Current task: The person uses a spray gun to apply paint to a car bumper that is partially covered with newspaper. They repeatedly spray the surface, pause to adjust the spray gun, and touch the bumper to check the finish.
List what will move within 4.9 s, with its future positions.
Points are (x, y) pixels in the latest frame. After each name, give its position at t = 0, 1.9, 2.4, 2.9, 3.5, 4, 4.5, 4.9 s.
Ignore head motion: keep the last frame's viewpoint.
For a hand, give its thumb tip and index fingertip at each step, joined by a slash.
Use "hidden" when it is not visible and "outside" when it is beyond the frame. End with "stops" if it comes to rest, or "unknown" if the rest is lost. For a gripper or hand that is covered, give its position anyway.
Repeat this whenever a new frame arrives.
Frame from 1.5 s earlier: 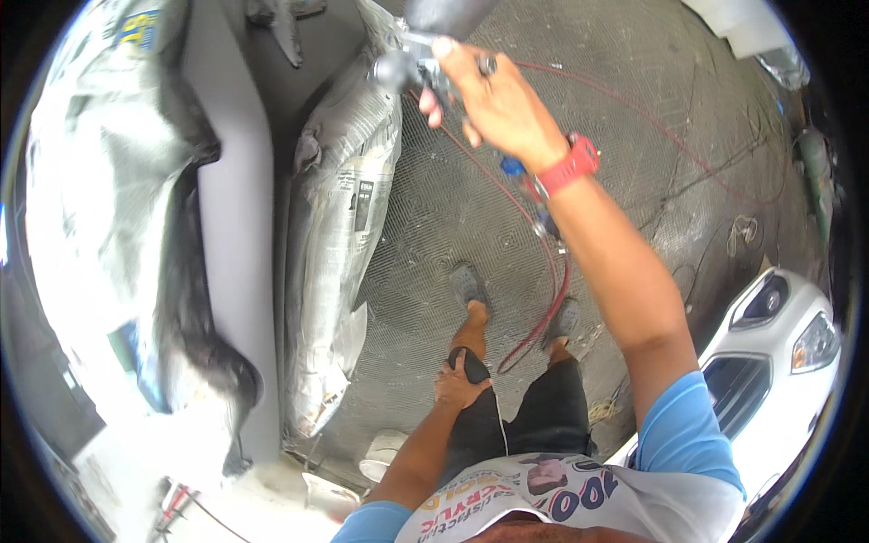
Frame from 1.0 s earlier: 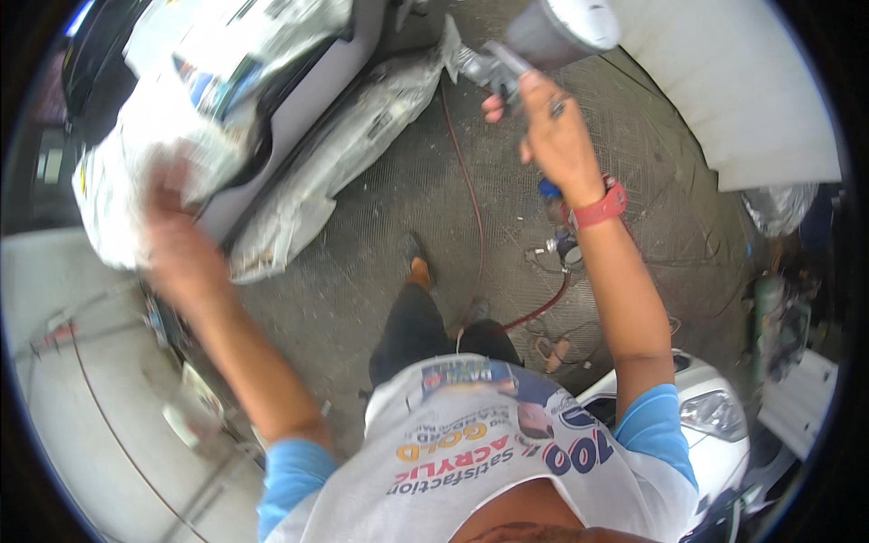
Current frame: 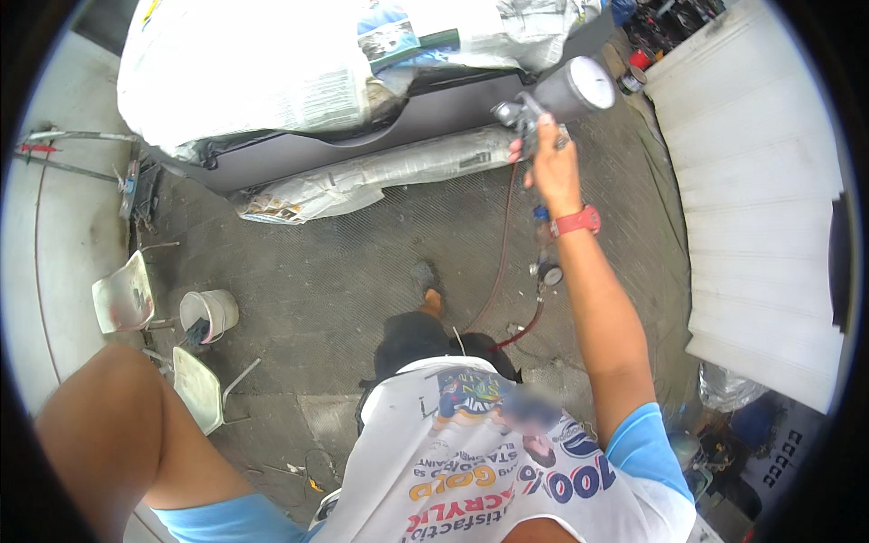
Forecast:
silver paint spray gun: (539, 111) (598, 254) (377, 270) (269, 247) (251, 245) (193, 212) (210, 218) (168, 191)
red air hose: (525, 329) (580, 410) (427, 420) (326, 365) (302, 293) (198, 334) (195, 356) (175, 324)
right hand: (544, 113)/(520, 124) (612, 262)/(572, 246) (368, 286)/(372, 262) (255, 271)/(268, 256) (237, 258)/(246, 236) (184, 215)/(199, 210) (199, 216)/(216, 219) (157, 190)/(176, 187)

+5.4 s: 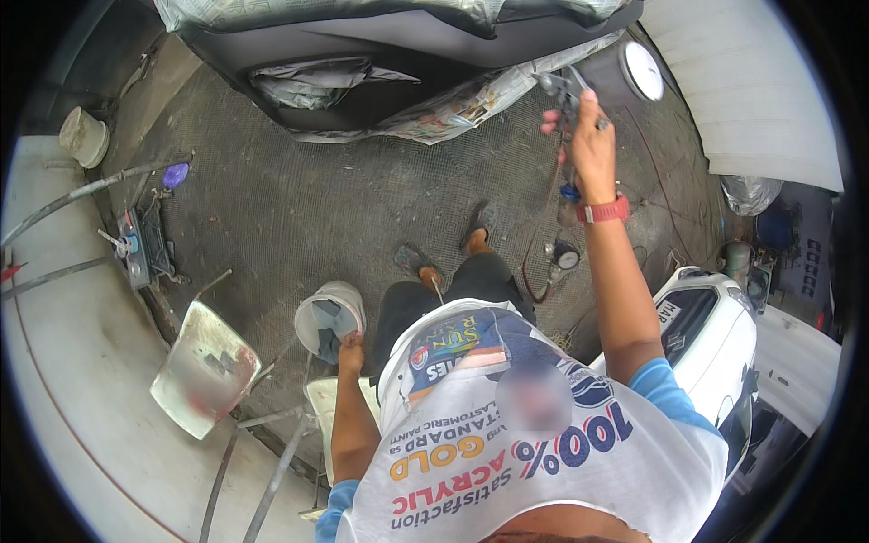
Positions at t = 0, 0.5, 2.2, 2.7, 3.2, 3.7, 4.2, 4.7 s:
silver paint spray gun: (584, 92) (434, 42) (733, 264) (722, 262) (736, 172) (738, 77) (723, 30) outside
red air hose: (536, 296) (475, 266) (564, 240) (631, 143) (644, 110) (655, 79) (662, 42) (699, 58)
left hand: (358, 331)/(356, 330) (349, 329)/(348, 328) (540, 232)/(537, 224) (616, 128)/(597, 125) (640, 101)/(622, 104) (656, 85)/(644, 92) (660, 45)/(652, 46) (709, 69)/(705, 70)
right hand: (583, 89)/(556, 95) (447, 25)/(413, 48) (740, 253)/(733, 249) (727, 244)/(721, 259) (733, 153)/(730, 167) (733, 65)/(737, 74) (718, 21)/(718, 26) outside

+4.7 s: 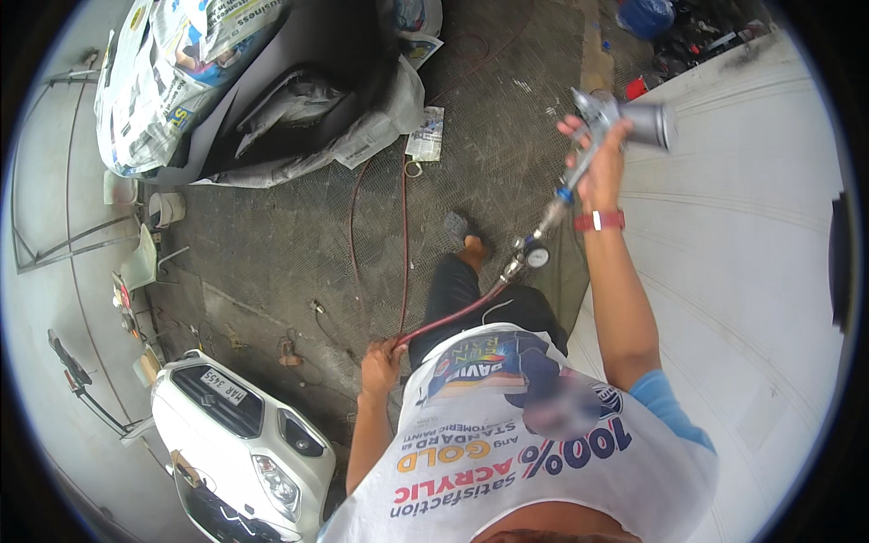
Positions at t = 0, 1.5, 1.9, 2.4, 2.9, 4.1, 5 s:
silver paint spray gun: (607, 125) outside outside (438, 53) outside outside (409, 66)
red air hose: (445, 320) (541, 156) (511, 109) (524, 101) (531, 150) (522, 217) (535, 229)
left hand: (405, 344)/(398, 338) (480, 210)/(475, 225) (497, 157)/(488, 163) (515, 124)/(509, 118) (495, 205)/(492, 189) (499, 296)/(489, 278) (524, 301)/(514, 290)
right hand: (625, 121)/(588, 111) outside outside (450, 57)/(443, 56) outside outside/(430, 15) (409, 74)/(401, 75)

